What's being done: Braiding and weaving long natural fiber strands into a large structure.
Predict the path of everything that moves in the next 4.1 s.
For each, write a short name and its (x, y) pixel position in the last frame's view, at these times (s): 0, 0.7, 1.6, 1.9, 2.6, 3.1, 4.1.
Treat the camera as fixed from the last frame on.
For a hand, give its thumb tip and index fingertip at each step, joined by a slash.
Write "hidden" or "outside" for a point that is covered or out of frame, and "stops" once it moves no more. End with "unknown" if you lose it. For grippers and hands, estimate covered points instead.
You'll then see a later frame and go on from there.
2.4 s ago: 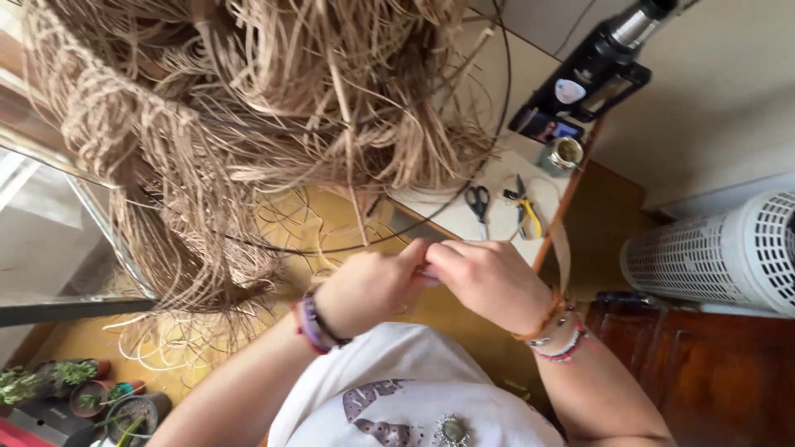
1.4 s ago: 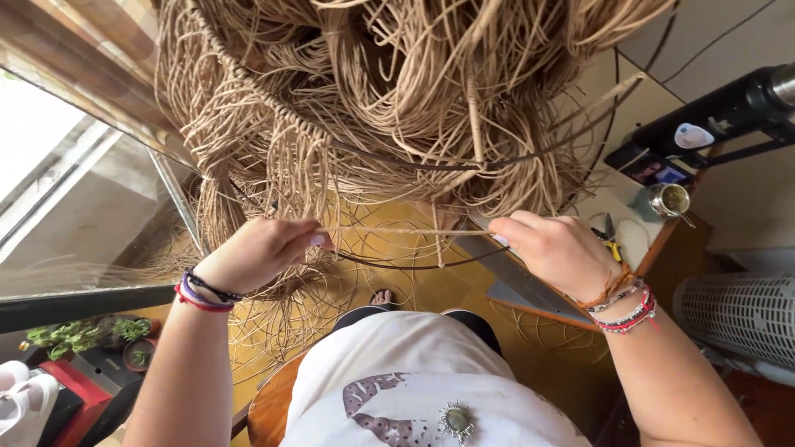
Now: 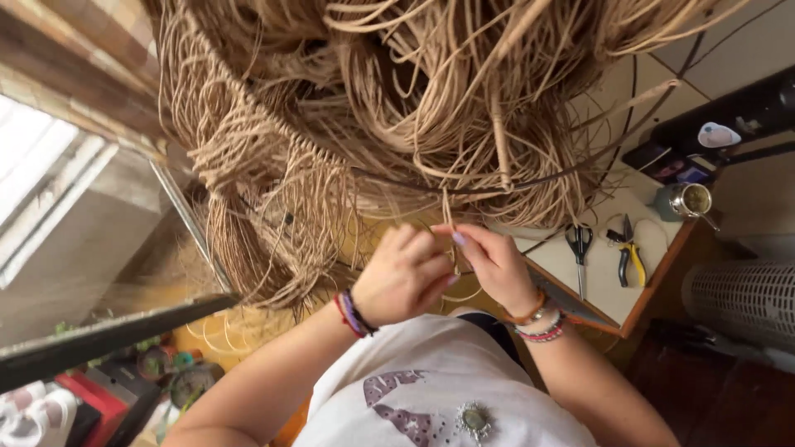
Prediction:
long tan fiber strand: (450, 233) (457, 229) (446, 241) (442, 245) (436, 244) (439, 241) (440, 234)
left hand: (455, 279)/(442, 272) (457, 241)/(457, 218) (462, 250)/(451, 216) (431, 290)/(430, 270) (400, 272)/(388, 273) (437, 255)/(434, 258) (444, 239)/(442, 252)

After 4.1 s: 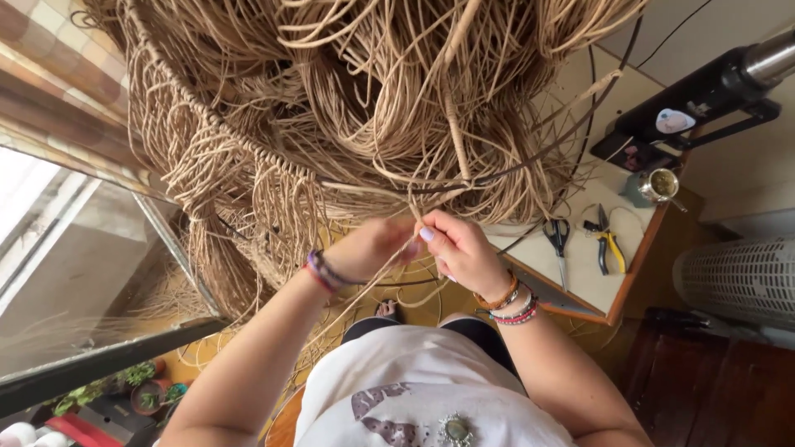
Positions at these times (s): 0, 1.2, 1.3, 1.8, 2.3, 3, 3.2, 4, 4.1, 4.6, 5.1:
long tan fiber strand: (411, 240) (398, 243) (396, 240) (389, 221) (384, 224) (384, 226) (383, 227) (384, 228) (386, 228) (353, 213) (326, 238)
left hand: (415, 244)/(415, 257) (358, 290)/(359, 267) (399, 262)/(381, 200) (366, 202)/(394, 209) (328, 117)/(336, 162) (326, 116)/(337, 156) (327, 114)/(338, 153) (348, 232)/(366, 219) (390, 219)/(389, 187) (345, 197)/(364, 200) (338, 266)/(334, 271)
right hand: (427, 229)/(417, 237) (407, 240)/(400, 246) (402, 240)/(395, 246) (408, 230)/(393, 223) (407, 232)/(391, 230) (408, 235)/(390, 234) (406, 236)/(389, 234) (376, 257)/(369, 265) (383, 275)/(378, 257) (410, 215)/(405, 209) (427, 250)/(420, 245)

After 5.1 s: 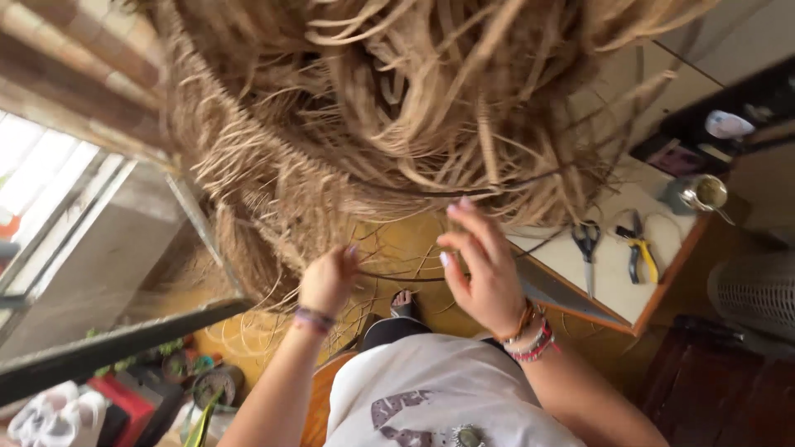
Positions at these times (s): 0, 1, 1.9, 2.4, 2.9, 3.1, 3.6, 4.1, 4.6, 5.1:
long tan fiber strand: hidden (742, 362) (560, 311) (608, 352) outside outside outside outside outside outside
left hand: (357, 258)/(354, 262) (698, 410)/(707, 399) (546, 331)/(549, 319) (596, 372)/(587, 372) (761, 421)/(752, 432) outside outside outside outside outside
right hand: (447, 253)/(441, 247) (696, 424)/(723, 411) (585, 350)/(595, 342) (612, 366)/(614, 366) outside outside outside outside outside outside

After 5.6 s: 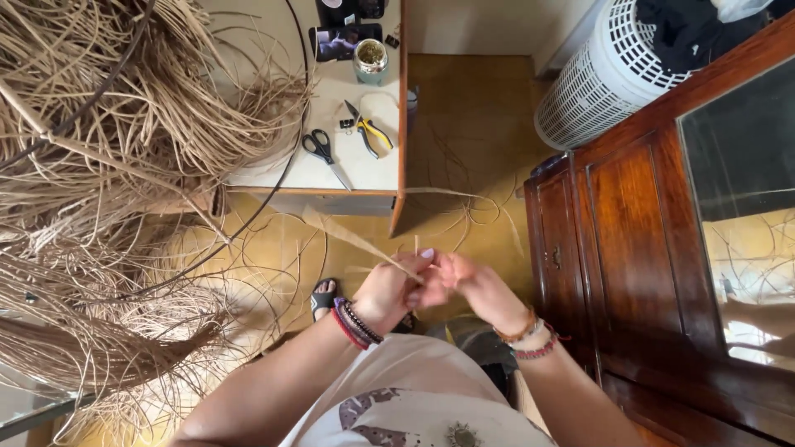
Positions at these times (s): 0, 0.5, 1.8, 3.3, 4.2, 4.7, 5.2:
long tan fiber strand: (416, 273) (413, 287) (453, 268) (416, 241) (473, 227) (449, 218) (394, 215)
left hand: (434, 250)/(451, 262) (406, 220)/(435, 215) (416, 267)/(417, 283) (384, 195)/(422, 196) (335, 235)/(334, 201) (279, 250)/(298, 243) (255, 255)/(255, 257)
right hand: (437, 277)/(427, 263) (438, 308)/(443, 317) (525, 232)/(500, 272) (437, 264)/(435, 283) (523, 248)/(522, 248) (514, 233)/(516, 236) (493, 211)/(488, 214)

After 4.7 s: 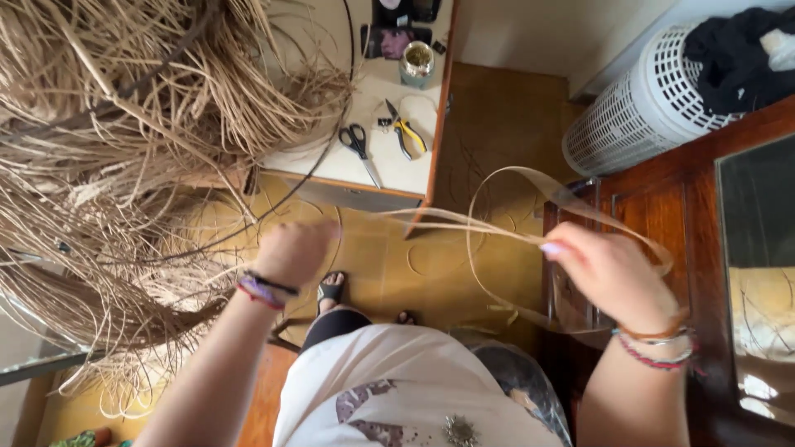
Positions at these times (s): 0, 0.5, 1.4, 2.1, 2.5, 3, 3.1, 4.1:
long tan fiber strand: (484, 227) (432, 218) (230, 219) (108, 210) (89, 201) (11, 136) (18, 126) (95, 180)
left hand: (312, 238)/(330, 233) (289, 239)/(288, 241) (225, 243)/(230, 220) (65, 251)/(84, 250) (22, 244)/(42, 240) (16, 216)/outside (18, 207)/outside (85, 193)/(93, 196)
right hand: (550, 250)/(551, 254) (533, 226)/(527, 228) (238, 225)/(239, 221) (145, 181)/(156, 178) (152, 165)/(150, 171) (21, 122)/(11, 127) (24, 112)/(34, 119) (116, 185)/(117, 200)

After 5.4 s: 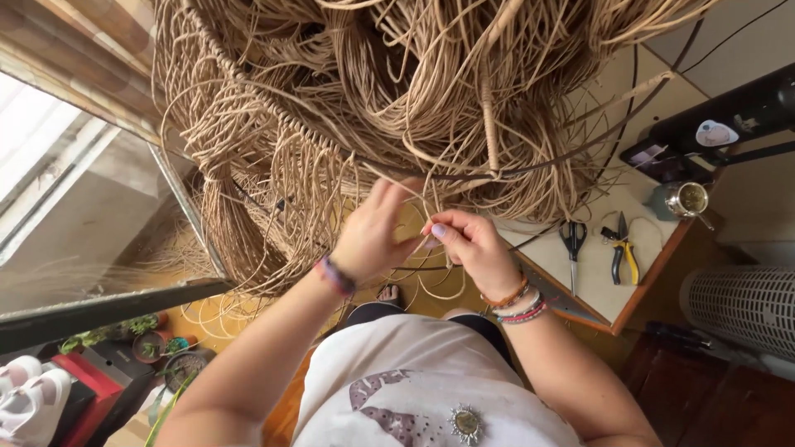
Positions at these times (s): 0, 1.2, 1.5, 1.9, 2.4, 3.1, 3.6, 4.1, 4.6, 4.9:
long tan fiber strand: (426, 226) (428, 239) (425, 237) (423, 235) (431, 225) (411, 224) (409, 227) (409, 227) (407, 217) (388, 208)
left hand: (423, 241)/(418, 181) (426, 270)/(422, 243) (382, 280)/(375, 281) (398, 288)/(393, 296) (432, 223)/(431, 247) (420, 236)/(422, 245) (382, 296)/(386, 296) (409, 264)/(415, 273) (392, 238)/(396, 204) (350, 159)/(378, 177)
right hand: (433, 226)/(423, 223) (442, 222)/(423, 225) (441, 215)/(426, 218) (439, 214)/(430, 215) (428, 213)/(428, 210) (427, 216)/(423, 215) (427, 217)/(424, 217) (425, 217)/(424, 218) (414, 219)/(415, 222) (405, 215)/(401, 215)

